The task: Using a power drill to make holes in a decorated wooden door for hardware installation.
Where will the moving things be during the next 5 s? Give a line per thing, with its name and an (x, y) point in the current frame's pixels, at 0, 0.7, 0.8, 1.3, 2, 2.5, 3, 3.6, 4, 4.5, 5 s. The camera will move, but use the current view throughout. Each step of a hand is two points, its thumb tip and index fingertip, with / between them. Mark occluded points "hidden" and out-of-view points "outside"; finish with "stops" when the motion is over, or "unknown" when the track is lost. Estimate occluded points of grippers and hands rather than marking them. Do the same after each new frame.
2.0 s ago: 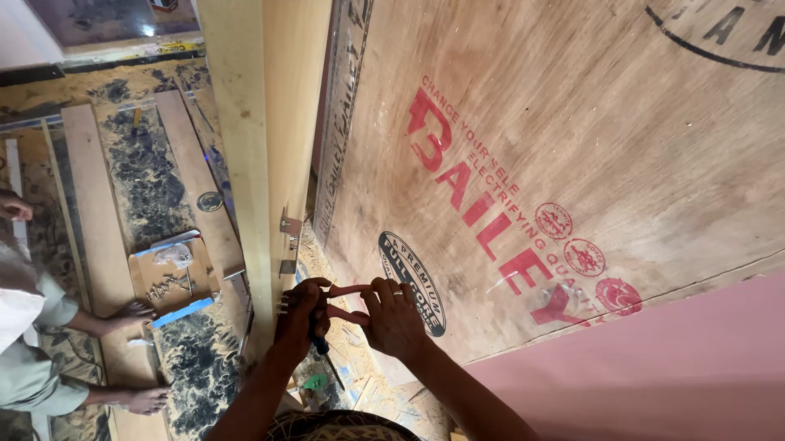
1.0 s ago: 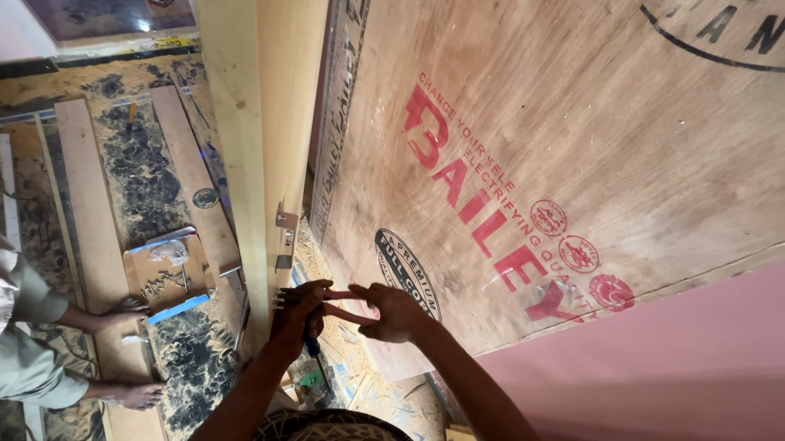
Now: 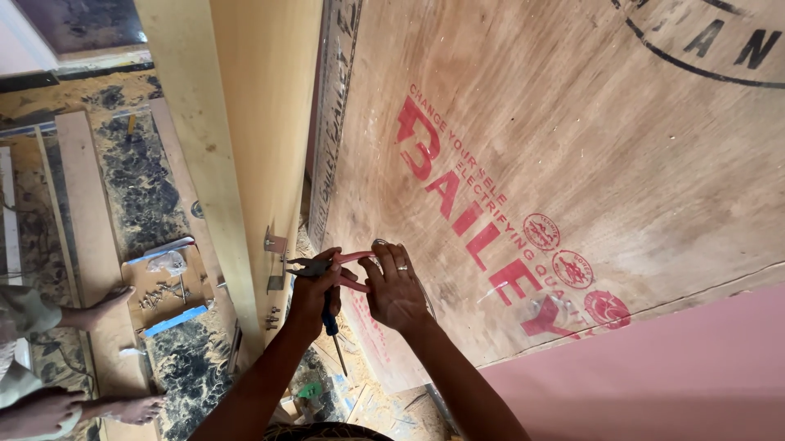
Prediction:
red-handled pliers: (329, 267) (324, 262) (325, 263) (326, 264) (332, 264) (332, 265) (334, 269) (332, 273) (367, 297) (366, 343) (296, 360)
blue-handled screwdriver: (331, 328) (330, 328) (331, 326) (331, 326) (347, 314) (341, 318) (341, 318) (331, 326) (272, 326) (193, 325) (105, 324)
decorated door with floral print: (243, 172) (243, 172) (243, 172) (243, 172) (243, 172) (243, 172) (243, 172) (243, 172) (243, 172) (196, 92) (146, 140)
left hand: (336, 265)/(341, 252) (324, 258)/(338, 251) (325, 258)/(338, 252) (327, 260)/(339, 251) (325, 251)/(336, 255) (323, 252)/(336, 255) (317, 246)/(334, 259) (327, 260)/(337, 256) (371, 318)/(365, 309) (212, 389)/(201, 399) (214, 331)/(229, 287)
right hand: (369, 283)/(365, 257) (361, 279)/(360, 254) (362, 277)/(362, 254) (365, 278)/(363, 254) (361, 273)/(370, 265) (377, 279)/(366, 238) (377, 284)/(365, 261) (386, 317)/(358, 259) (377, 309)/(373, 299) (315, 365)/(329, 351) (245, 368)/(264, 359)

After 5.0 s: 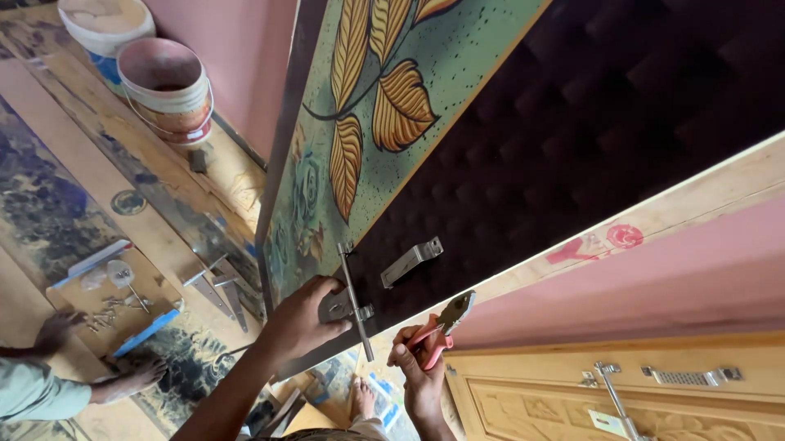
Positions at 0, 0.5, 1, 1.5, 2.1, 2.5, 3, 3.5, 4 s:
red-handled pliers: (440, 328) (433, 333) (440, 341) (426, 363) (379, 355) (378, 352) (392, 371) (385, 377) (383, 385)
blue-handled screwdriver: (239, 349) (245, 343) (229, 328) (247, 347) stops
decorated door with floral print: (411, 178) (391, 176) (400, 170) (387, 177) (380, 183) stops
left hand: (347, 325)/(340, 284) (341, 319)/(334, 291) (328, 297)/(321, 274) (341, 317)/(337, 288) (339, 317)/(334, 288) (337, 316)/(333, 287) (341, 321)/(333, 291) stops
right hand: (399, 346)/(406, 335) (391, 349)/(398, 339) (401, 354)/(409, 345) (410, 379)/(410, 372) (403, 370)/(405, 362) (404, 368)/(396, 352) (418, 384)/(413, 370) (408, 395)/(402, 378) (406, 402)/(402, 388)

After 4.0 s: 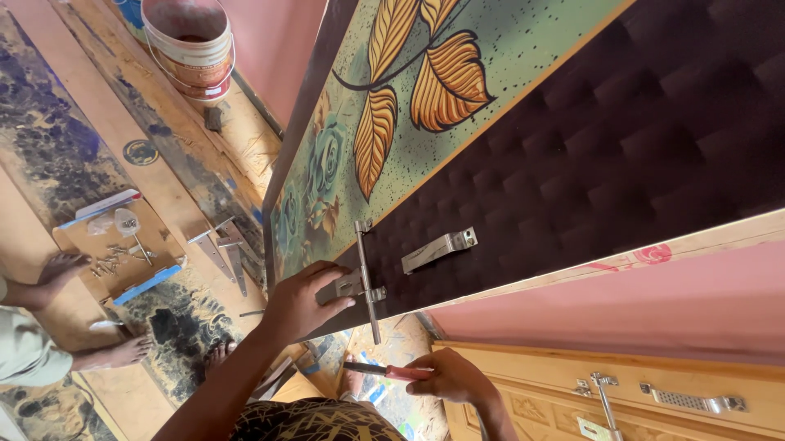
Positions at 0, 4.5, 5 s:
red-handled pliers: (388, 371) (374, 379) (378, 357)
blue-handled screwdriver: (254, 314) (376, 377) (376, 352)
decorated door with floral print: (427, 169) (215, 230) (215, 230)
right hand: (409, 392)/(406, 376) (400, 368)/(401, 368) (391, 345)/(389, 337)

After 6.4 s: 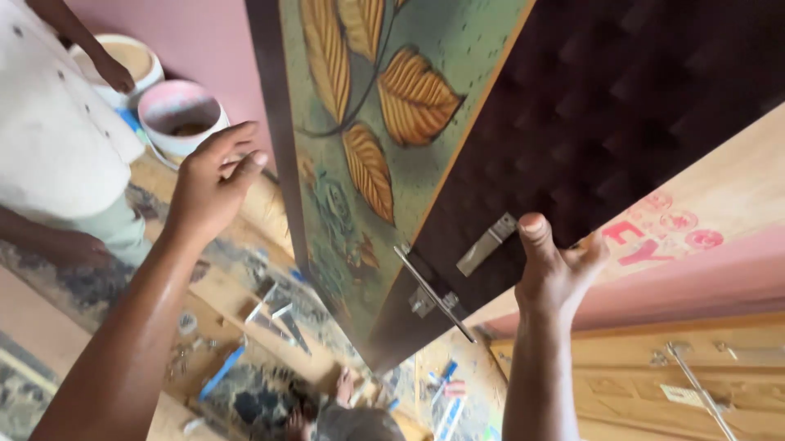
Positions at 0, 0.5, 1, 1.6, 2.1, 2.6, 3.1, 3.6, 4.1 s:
decorated door with floral print: (423, 165) outside outside (457, 104) (341, 123) (360, 218) (367, 251) (366, 229) (382, 240)
left hand: (263, 159)/(256, 128) (189, 22)/(188, 16) (219, 16)/(228, 23) (210, 15)/(221, 44) outside/(240, 3) unknown

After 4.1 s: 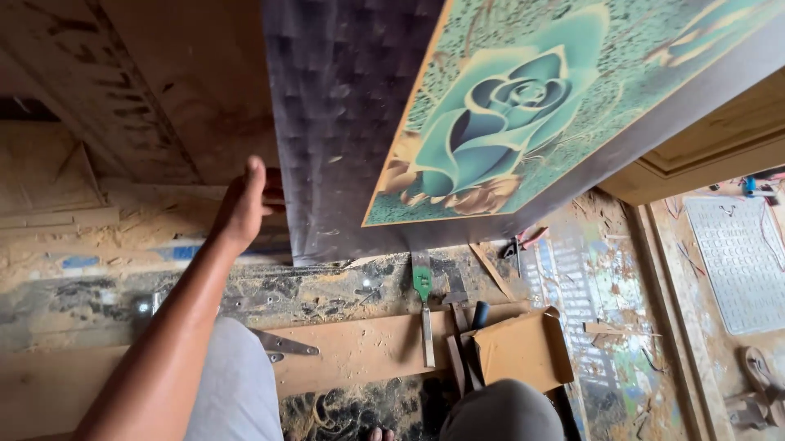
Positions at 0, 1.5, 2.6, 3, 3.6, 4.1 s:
decorated door with floral print: (491, 110) (479, 153) stops
left hand: (260, 168)/(257, 200) (301, 275)/(270, 224) (299, 276)/(270, 225) (297, 275)/(269, 224) (292, 204)/(284, 203) (297, 200)/(280, 206)
right hand: (431, 338)/(436, 325) (316, 348)/(338, 308) (316, 344)/(337, 309) (312, 348)/(334, 308) (311, 344)/(334, 307) (314, 340)/(335, 300)

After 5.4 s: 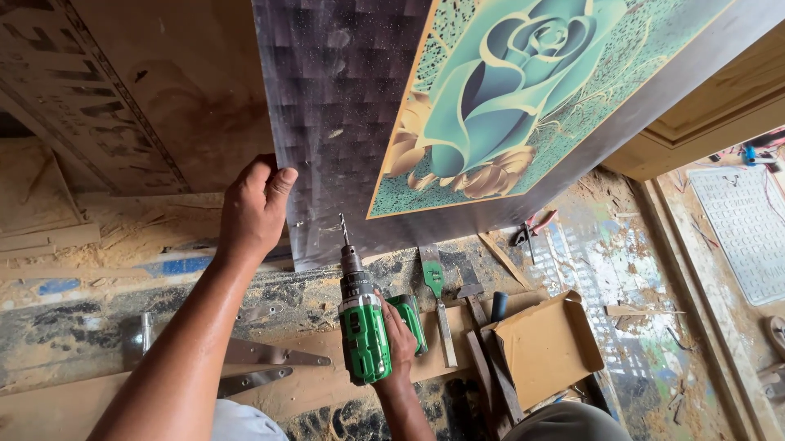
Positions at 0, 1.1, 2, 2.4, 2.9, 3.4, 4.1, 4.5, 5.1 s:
green cordless drill: (367, 333) (366, 335) (363, 320) (357, 307) (369, 336) (432, 314) stops
left hand: (294, 168)/(284, 172) (293, 169)/(283, 179) (293, 170)/(278, 182) (290, 172)/(274, 186) (295, 169)/(272, 185) (297, 170)/(279, 182) (295, 169)/(277, 184) stops
right hand: (356, 322)/(379, 289) (354, 321)/(375, 290) (354, 309)/(374, 278) (349, 307)/(371, 267) (359, 321)/(378, 293) (405, 312)/(413, 301) (404, 308)/(415, 296) (404, 307)/(414, 297) (405, 304)/(409, 301)

